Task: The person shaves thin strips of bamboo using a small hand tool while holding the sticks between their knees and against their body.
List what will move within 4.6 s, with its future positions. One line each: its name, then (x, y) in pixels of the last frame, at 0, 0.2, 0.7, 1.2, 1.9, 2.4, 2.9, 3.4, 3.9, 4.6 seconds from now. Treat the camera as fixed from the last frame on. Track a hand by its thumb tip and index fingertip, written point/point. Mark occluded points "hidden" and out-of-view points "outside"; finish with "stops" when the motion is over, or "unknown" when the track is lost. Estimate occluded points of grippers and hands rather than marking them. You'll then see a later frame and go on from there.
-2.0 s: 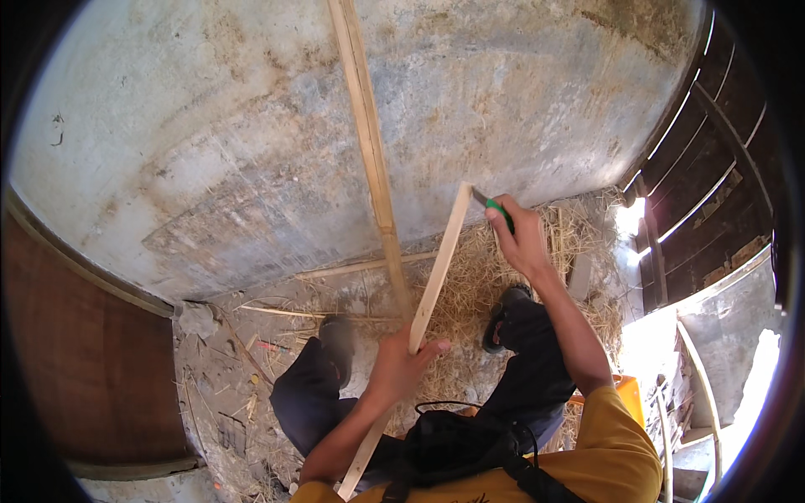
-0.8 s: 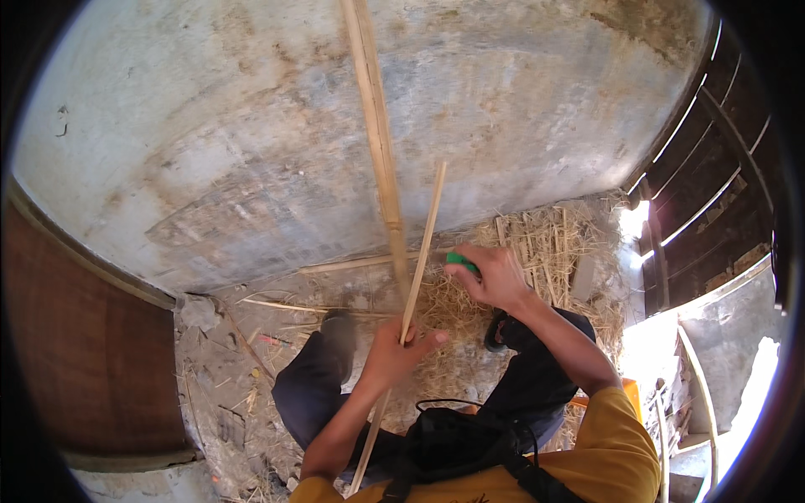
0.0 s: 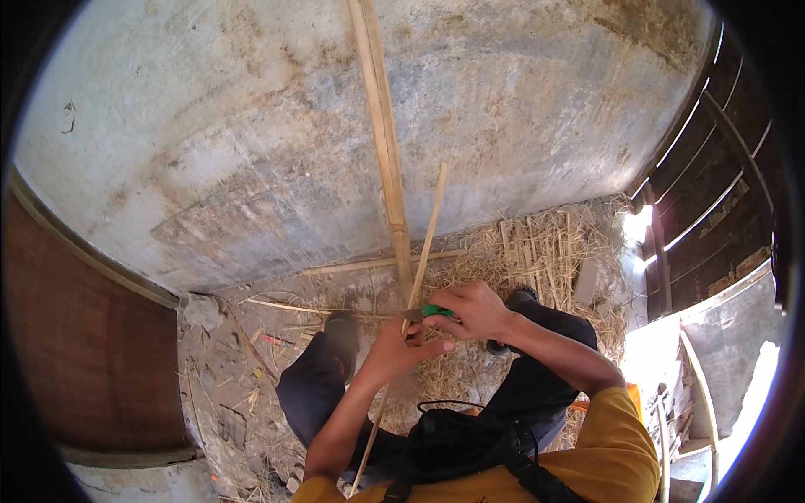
thin flat bamboo strip: (406, 324) (405, 324) (404, 325) (404, 323) (412, 325) (421, 329) (426, 328) (420, 333) (427, 332) (409, 325)
green utility knife: (438, 312) (436, 309) (439, 304) (437, 300) (466, 256) (489, 215) (516, 189) (483, 237) (481, 240) (449, 296)
left hand: (449, 347)/(435, 335) (449, 344)/(420, 343) (447, 342)/(430, 330) (448, 339)/(409, 341) (428, 316)/(421, 338) (420, 320)/(422, 355) (429, 320)/(427, 353) (418, 309)/(429, 341) (433, 317)/(440, 337) (415, 308)/(426, 315)
right hand: (428, 324)/(434, 308) (426, 322)/(434, 307) (427, 317)/(435, 302) (428, 313)/(433, 294) (450, 263)/(459, 252) (476, 216)/(484, 216) (502, 187)/(509, 189) (462, 241)/(457, 231) (452, 252)/(449, 232) (440, 306)/(445, 292)

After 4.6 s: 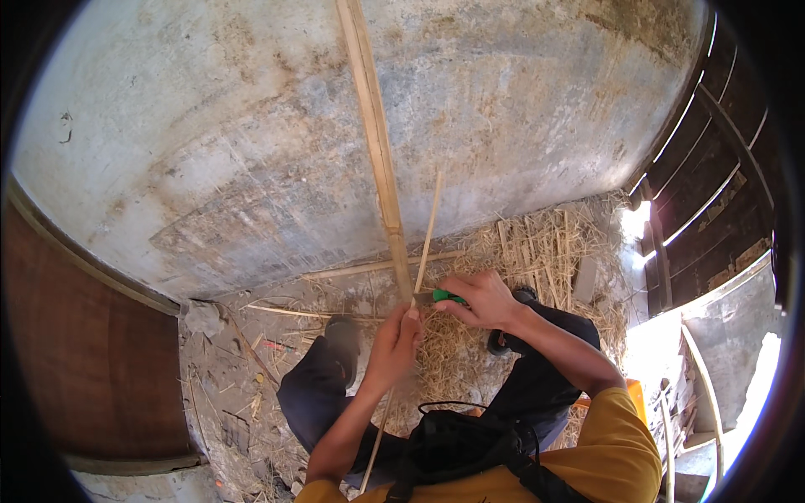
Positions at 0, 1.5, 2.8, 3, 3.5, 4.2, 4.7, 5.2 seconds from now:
green utility knife: (447, 297) (500, 213) (439, 301) (439, 301) (443, 292) (486, 219) (482, 239) (442, 299)
left hand: (413, 309)/(424, 317) (426, 322)/(423, 326) (412, 314)/(406, 311) (413, 314)/(406, 312) (412, 314)/(403, 315) (428, 326)/(418, 329) (426, 321)/(418, 320) (429, 323)/(412, 317)
right hand: (438, 308)/(443, 293) (489, 215)/(493, 213) (435, 310)/(440, 296) (434, 311)/(439, 296) (435, 303)/(442, 289) (475, 219)/(482, 217) (469, 244)/(476, 237) (437, 309)/(442, 295)

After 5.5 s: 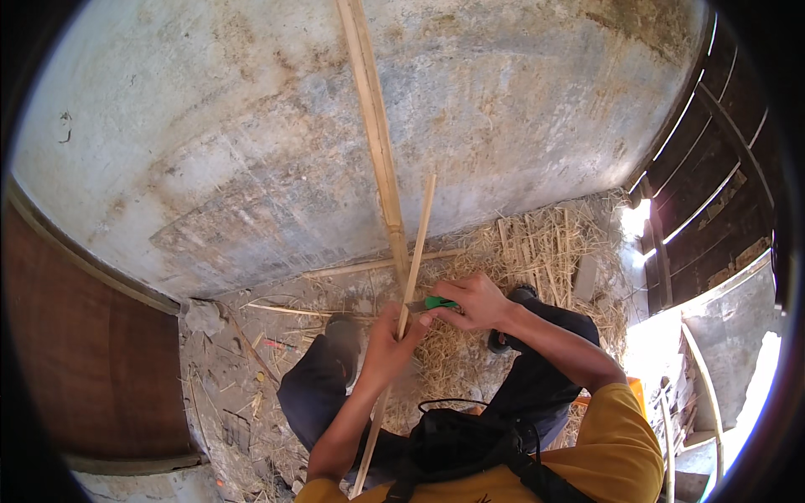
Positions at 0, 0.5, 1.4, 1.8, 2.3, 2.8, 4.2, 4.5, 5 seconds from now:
green utility knife: (439, 303) (445, 282) (438, 299) (436, 301) (449, 276) (471, 234) (444, 285) (440, 290) (438, 288)
left hand: (425, 319)/(415, 322) (424, 318)/(418, 316) (421, 316)/(413, 314) (422, 316)/(410, 315) (421, 318)/(408, 318) (430, 325)/(415, 326) (414, 309)/(423, 306) (413, 309)/(419, 304) (411, 308)/(416, 306)
right hand: (433, 313)/(438, 301) (433, 294)/(440, 281) (433, 310)/(437, 295) (431, 313)/(438, 298) (441, 288)/(447, 273) (459, 240)/(468, 232) (436, 297)/(442, 281) (434, 301)/(431, 281) (433, 301)/(429, 279)

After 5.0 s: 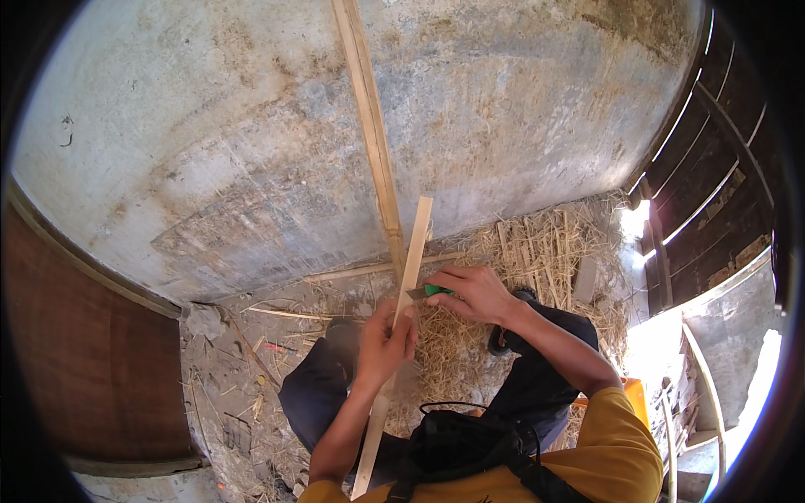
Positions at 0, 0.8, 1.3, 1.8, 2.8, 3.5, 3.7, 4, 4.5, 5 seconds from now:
thin flat bamboo strip: (394, 337) (393, 337) (392, 336) (391, 337) (401, 340) (405, 342) (401, 342) (399, 343) (400, 344) (421, 352)
green utility knife: (436, 290) (436, 290) (437, 288) (437, 287) (459, 242) (464, 263) (458, 263) (456, 261) (461, 245) (520, 178)
left hand: (410, 311)/(415, 309) (409, 310)/(414, 310) (407, 310)/(412, 310) (406, 309)/(411, 313) (415, 315)/(418, 324) (417, 315)/(426, 316) (417, 315)/(424, 313) (415, 316)/(420, 312) (417, 314)/(419, 317) (438, 338)/(435, 337)
right hand: (432, 304)/(428, 282) (433, 302)/(428, 282) (432, 299)/(429, 278) (430, 298)/(432, 278) (452, 247)/(456, 237) (453, 270)/(458, 257) (448, 272)/(454, 255) (445, 269)/(451, 253) (449, 251)/(455, 239) (506, 178)/(511, 182)

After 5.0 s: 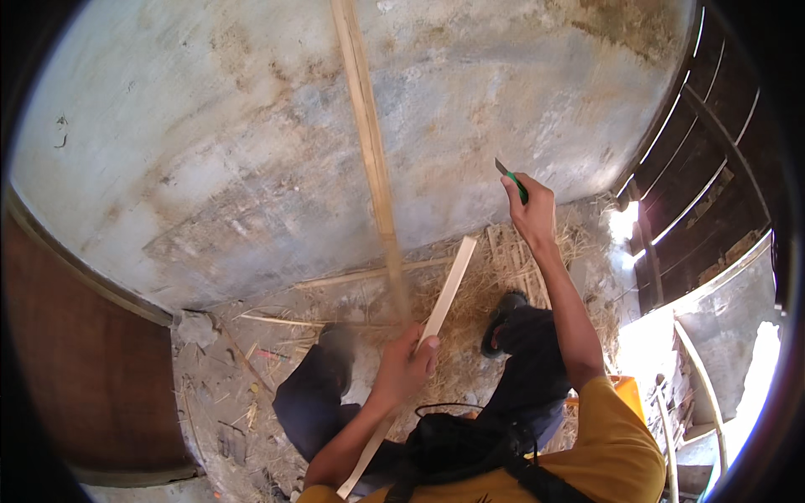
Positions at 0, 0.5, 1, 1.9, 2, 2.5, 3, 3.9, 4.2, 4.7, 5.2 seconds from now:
thin flat bamboo strip: (419, 353) (414, 350) (416, 354) (424, 342) (415, 336) (403, 326) (402, 328) (406, 331) (408, 333) (409, 340) (406, 347)
green utility knife: (514, 184) (473, 239) (483, 245) (486, 226) (479, 239) (441, 291) (441, 295) (453, 265) (458, 260) (474, 231) (483, 214)
left hand: (435, 339)/(432, 339) (428, 324)/(435, 328) (419, 340)/(435, 332) (431, 346)/(433, 359) (420, 339)/(428, 347) (422, 324)/(415, 343) (429, 329)/(408, 349) (433, 335)/(415, 353) (435, 336)/(413, 355) (436, 347)/(414, 364) (435, 344)/(410, 364)
right hand: (501, 184)/(505, 187) (456, 242)/(452, 246) (457, 244)/(457, 250) (474, 228)/(472, 234) (469, 238)/(469, 239) (432, 302)/(437, 288) (428, 305)/(435, 290) (440, 275)/(450, 263) (445, 267)/(453, 257) (463, 234)/(472, 226) (468, 214)/(475, 210)

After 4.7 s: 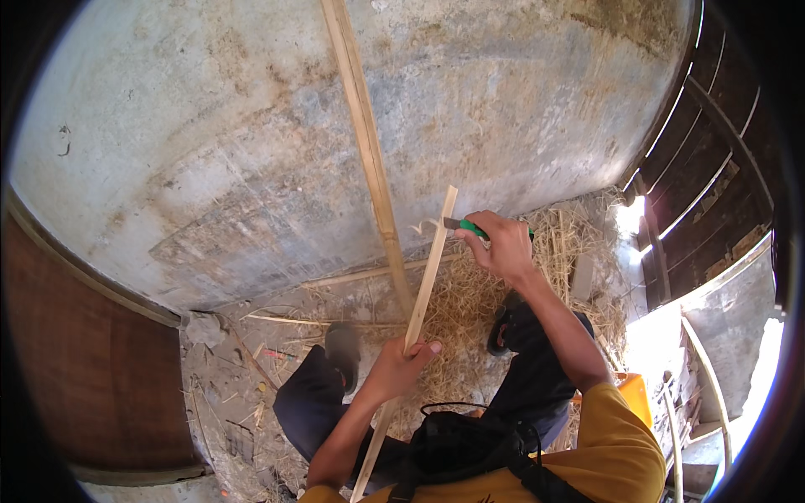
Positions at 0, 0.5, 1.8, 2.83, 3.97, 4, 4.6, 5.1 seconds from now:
green utility knife: (473, 228) (482, 210) (450, 284) (432, 308) (464, 245) (462, 246) (435, 293) (434, 293)
left hand: (437, 346)/(416, 363) (436, 343)/(412, 363) (415, 319)/(418, 338) (427, 329)/(409, 328) (420, 325)/(414, 329) (416, 322)/(412, 327) (408, 317)/(405, 331) (410, 319)/(401, 327)
right hand: (461, 231)/(471, 223) (466, 211)/(474, 206) (440, 295)/(445, 281) (422, 320)/(429, 305) (451, 250)/(458, 241) (450, 253)/(457, 243) (427, 304)/(429, 290) (426, 303)/(429, 289)

